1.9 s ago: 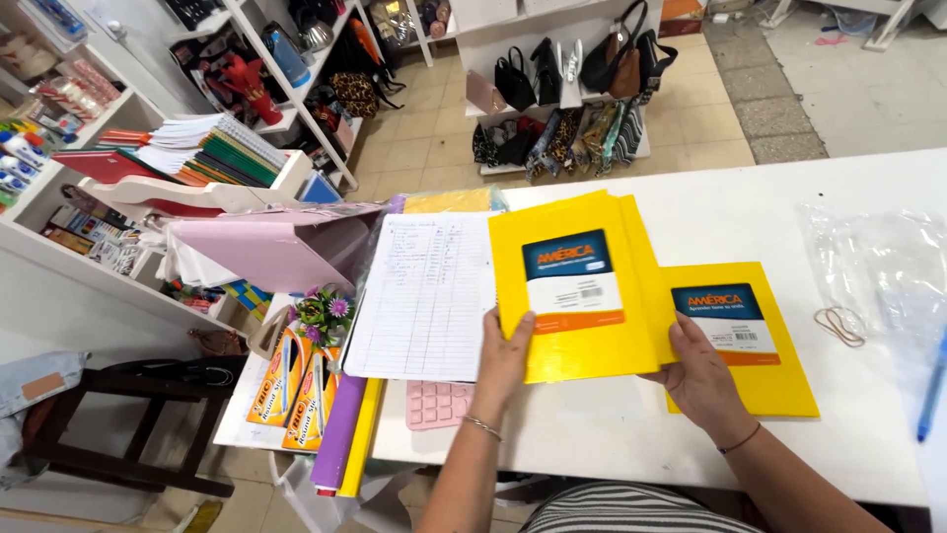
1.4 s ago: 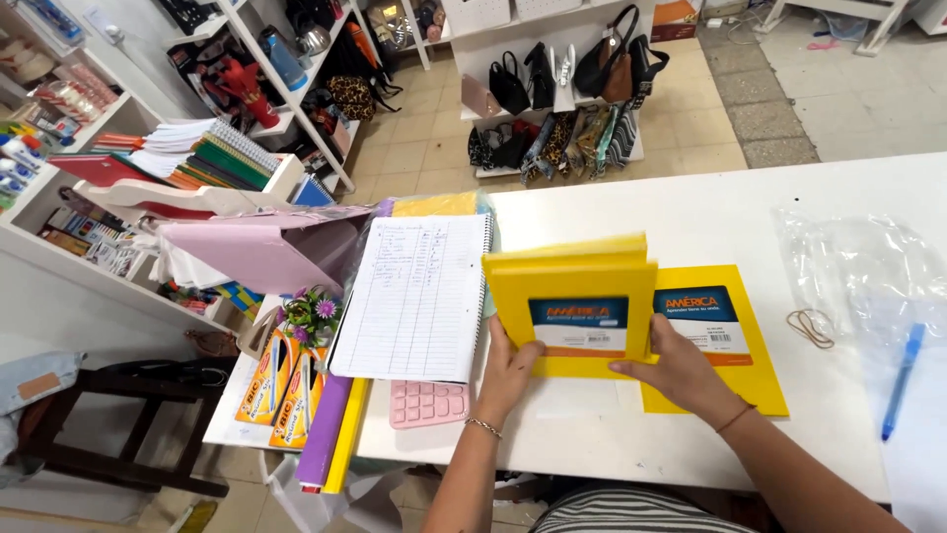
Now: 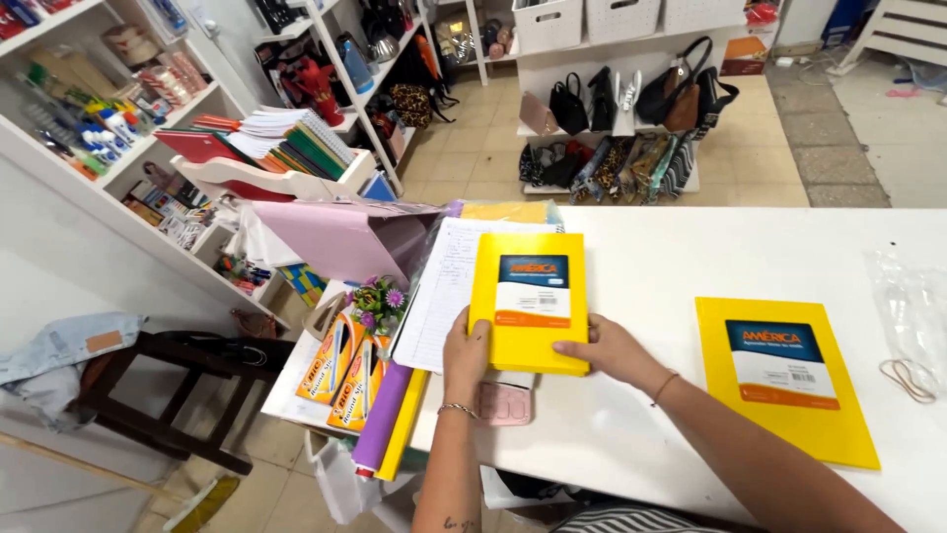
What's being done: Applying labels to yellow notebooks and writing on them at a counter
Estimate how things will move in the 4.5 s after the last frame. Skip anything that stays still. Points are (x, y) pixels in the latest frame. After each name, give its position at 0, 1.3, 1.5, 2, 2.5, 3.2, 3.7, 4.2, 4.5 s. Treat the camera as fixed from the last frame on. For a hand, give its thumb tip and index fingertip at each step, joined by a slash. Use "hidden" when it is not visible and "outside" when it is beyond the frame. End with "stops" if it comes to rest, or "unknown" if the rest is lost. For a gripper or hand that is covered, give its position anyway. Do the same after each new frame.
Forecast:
stack of yellow notebooks: (531, 302) (505, 299) stops
white label sheet: hidden (661, 363) (688, 361) (784, 388) (808, 412) (807, 412) (810, 413) (804, 401) (804, 401)
blue ballpoint pen: outside outside outside outside outside outside (907, 421) (852, 434) (851, 431)
clear plastic bag: (910, 311) (910, 311) (910, 311) (910, 311) outside outside outside stops
left hand: (489, 315)/(473, 306) (623, 367)/(616, 356) (647, 368)/(627, 365) (756, 411)/(687, 356) (728, 384)/(723, 377) (734, 394)/(733, 391) (740, 398)/(729, 394) stops
right hand: (551, 347)/(569, 328) (750, 344)/(758, 310) (833, 367)/(844, 372) outside outside (913, 365)/(880, 361) (812, 384)/(807, 366) (765, 433)/(769, 426) (765, 429)/(768, 426)

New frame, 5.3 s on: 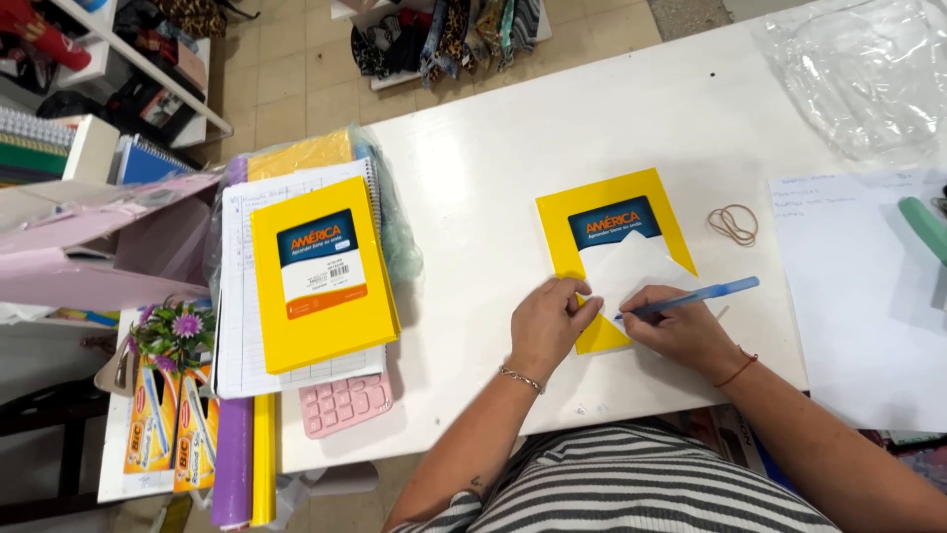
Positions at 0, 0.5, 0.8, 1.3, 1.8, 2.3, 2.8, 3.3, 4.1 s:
white label sheet: (644, 290) (642, 291) (642, 293) (648, 297) (646, 310) (646, 310) (646, 310) (646, 310) (659, 305)
blue ballpoint pen: (690, 298) (688, 296) (689, 294) (710, 280) (705, 237) stops
left hand: (593, 300)/(582, 292) (591, 301)/(581, 293) (591, 301)/(582, 293) (593, 303)/(582, 295) (587, 289)/(580, 278) (463, 264)/(476, 250) (475, 233)/(484, 216) (545, 255)/(541, 250) (586, 307)/(587, 301)
right hand: (620, 316)/(621, 308) (619, 314)/(621, 309) (623, 312)/(625, 307) (635, 303)/(632, 297) (704, 242)/(728, 200) (622, 302)/(619, 232) (469, 494)/(430, 467) (556, 312)/(544, 267) (687, 307)/(699, 279)

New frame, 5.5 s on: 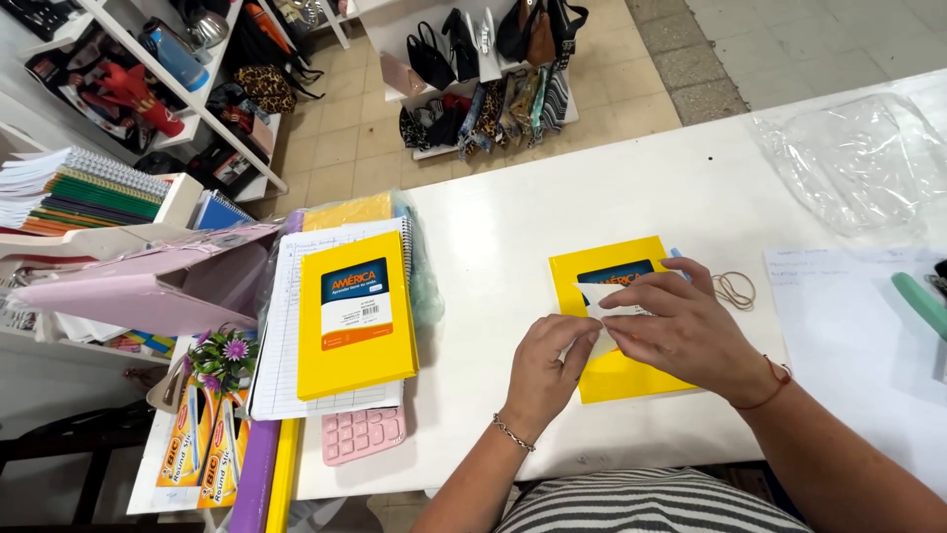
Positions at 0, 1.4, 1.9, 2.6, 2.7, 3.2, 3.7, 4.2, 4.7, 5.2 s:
single yellow notebook: (624, 318) (624, 318) (624, 318) (633, 347) (633, 348) (633, 348) (637, 347) (646, 348) (577, 340) (413, 325)
white label sheet: (610, 314) (491, 327) (491, 327) (491, 327) (491, 327) (491, 327) (491, 327) (491, 327) (491, 327) hidden
left hand: (591, 334)/(602, 323) (557, 330)/(596, 342) (583, 330)/(586, 318) (625, 348)/(592, 302) (624, 349)/(593, 303) (624, 349)/(592, 303) (621, 354)/(591, 304) (597, 334)/(593, 310) (523, 360)/(538, 357) (345, 417)/(359, 394)
right hand: (608, 336)/(614, 327) (604, 346)/(598, 333) (671, 326)/(672, 301) (635, 290)/(639, 290) (636, 287)/(640, 288) (632, 292)/(648, 283) (675, 323)/(687, 289) (688, 354)/(693, 312) (656, 365)/(646, 326) (504, 329)/(505, 321)

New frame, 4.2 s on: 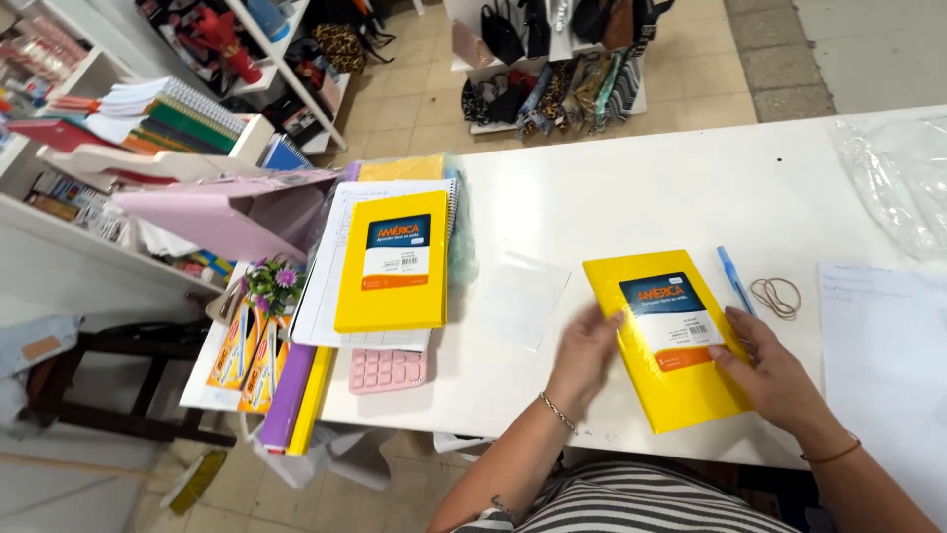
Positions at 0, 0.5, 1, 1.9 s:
single yellow notebook: (670, 338) (602, 318) (447, 276) (384, 259)
left hand: (624, 314)/(623, 293) (546, 326)/(561, 327) (373, 347)/(389, 330) (343, 288)/(331, 272)
right hand: (713, 350)/(727, 312) (678, 355)/(676, 318) (532, 297)/(535, 290) (407, 276)/(434, 279)

